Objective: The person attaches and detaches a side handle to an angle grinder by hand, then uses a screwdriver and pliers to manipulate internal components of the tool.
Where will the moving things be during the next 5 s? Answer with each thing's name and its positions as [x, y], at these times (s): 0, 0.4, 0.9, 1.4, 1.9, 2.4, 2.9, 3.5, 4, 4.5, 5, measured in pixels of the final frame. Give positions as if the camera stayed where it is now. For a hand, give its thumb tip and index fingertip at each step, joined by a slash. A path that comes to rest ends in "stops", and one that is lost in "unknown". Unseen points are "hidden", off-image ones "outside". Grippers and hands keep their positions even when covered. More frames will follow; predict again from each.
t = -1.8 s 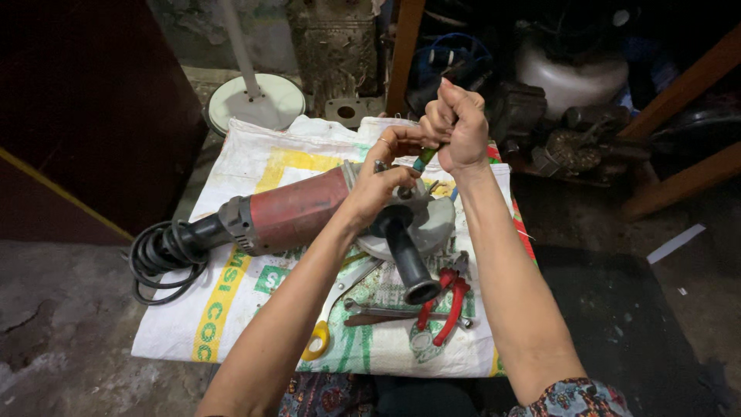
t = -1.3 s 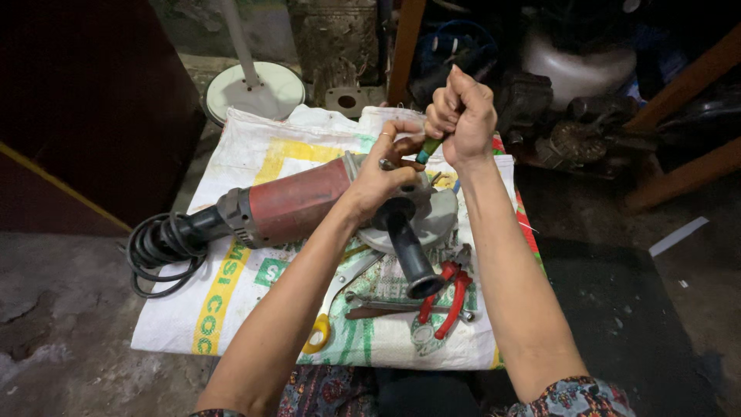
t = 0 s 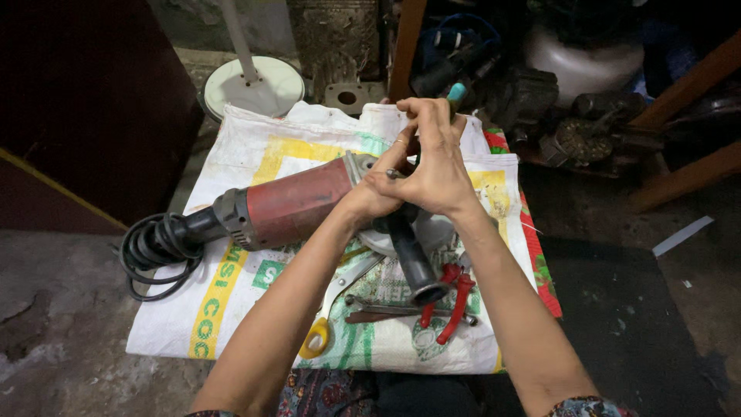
pliers with green and teal handles: [417, 151] [416, 155] [425, 160] [427, 171] [430, 175] [431, 177] [429, 177] [428, 176] [435, 178] [432, 175] [422, 170]
left hand: [418, 186]/[415, 122] [426, 186]/[410, 124] [411, 167]/[434, 132] [419, 159]/[444, 144] [427, 156]/[455, 150] [426, 161]/[455, 155] [410, 163]/[445, 148] [416, 157]/[446, 141] [426, 151]/[448, 142] [419, 148]/[436, 138] [406, 161]/[422, 143]
right hand: [371, 180]/[402, 105] [376, 182]/[404, 124] [448, 124]/[440, 114] [458, 151]/[447, 145] [474, 162]/[458, 160] [492, 164]/[481, 162] [492, 161]/[482, 165] [519, 117]/[479, 134] [531, 120]/[492, 135] [522, 105]/[483, 132] [461, 94]/[434, 129]

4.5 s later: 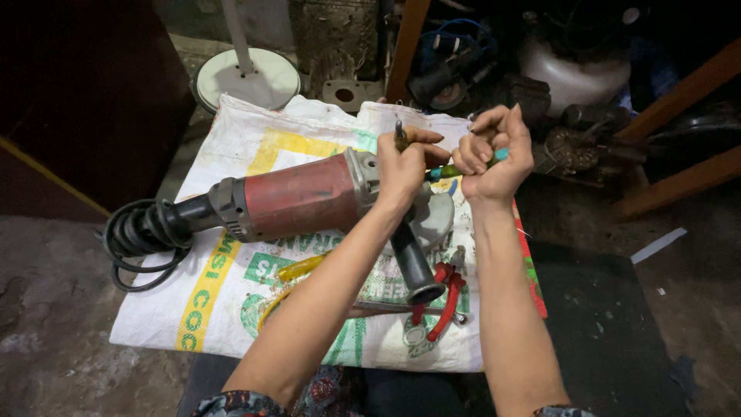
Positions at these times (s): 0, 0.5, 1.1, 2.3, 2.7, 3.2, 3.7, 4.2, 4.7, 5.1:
left hand: [420, 147]/[437, 138] [407, 160]/[424, 143] [419, 161]/[453, 151] [411, 159]/[437, 152] [418, 160]/[448, 149] [415, 163]/[439, 158] [415, 159]/[438, 156] [415, 155]/[438, 153] [407, 162]/[422, 145] [431, 122]/[444, 115]
right hand: [525, 109]/[485, 134] [469, 94]/[439, 128] [544, 133]/[495, 153] [529, 132]/[478, 153] [538, 147]/[482, 166] [544, 138]/[486, 162] [533, 128]/[487, 159] [529, 115]/[486, 152] [473, 70]/[454, 119] [524, 116]/[481, 144]

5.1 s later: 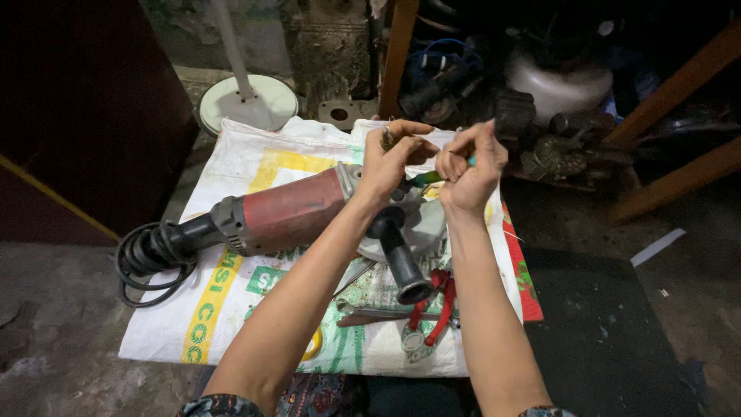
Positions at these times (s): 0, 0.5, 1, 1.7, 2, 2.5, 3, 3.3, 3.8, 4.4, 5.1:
left hand: [417, 135]/[429, 128] [417, 131]/[431, 127] [417, 131]/[431, 128] [418, 136]/[429, 131] [412, 138]/[421, 132] [411, 137]/[415, 130] [406, 138]/[409, 130] [396, 144]/[398, 138] [384, 152]/[387, 149] [427, 122]/[431, 131] [418, 120]/[414, 143]
right hand: [498, 125]/[461, 152] [512, 138]/[472, 162] [509, 148]/[467, 169] [505, 150]/[471, 172] [498, 144]/[471, 172] [495, 138]/[472, 167] [491, 133]/[471, 163] [481, 123]/[466, 155] [430, 105]/[426, 137] [491, 146]/[463, 170] [494, 147]/[466, 174]

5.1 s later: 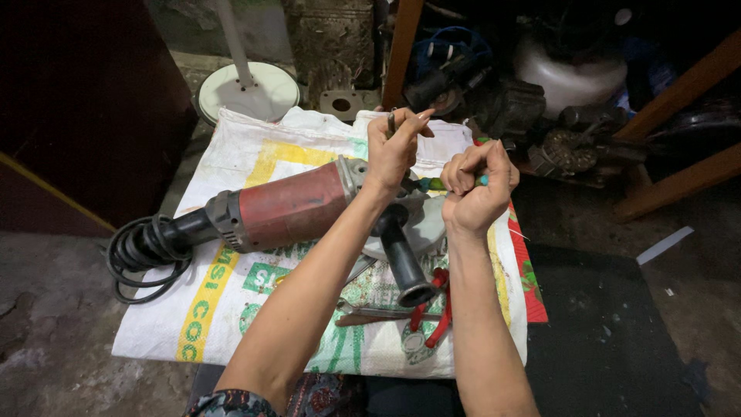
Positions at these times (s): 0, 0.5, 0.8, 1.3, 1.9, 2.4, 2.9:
pliers with green and teal handles: [423, 184] [422, 181] [424, 178] [425, 178] [408, 170] [429, 179] [423, 185]
left hand: [423, 113]/[418, 137] [397, 97]/[419, 122] [400, 102]/[406, 141] [390, 105]/[401, 142] [374, 128]/[394, 156] [401, 108]/[409, 143] [411, 104]/[416, 140]
right hand: [503, 144]/[473, 172] [502, 136]/[472, 161] [500, 130]/[476, 159] [495, 127]/[476, 157] [423, 105]/[430, 137] [503, 129]/[483, 160] [503, 147]/[476, 171]

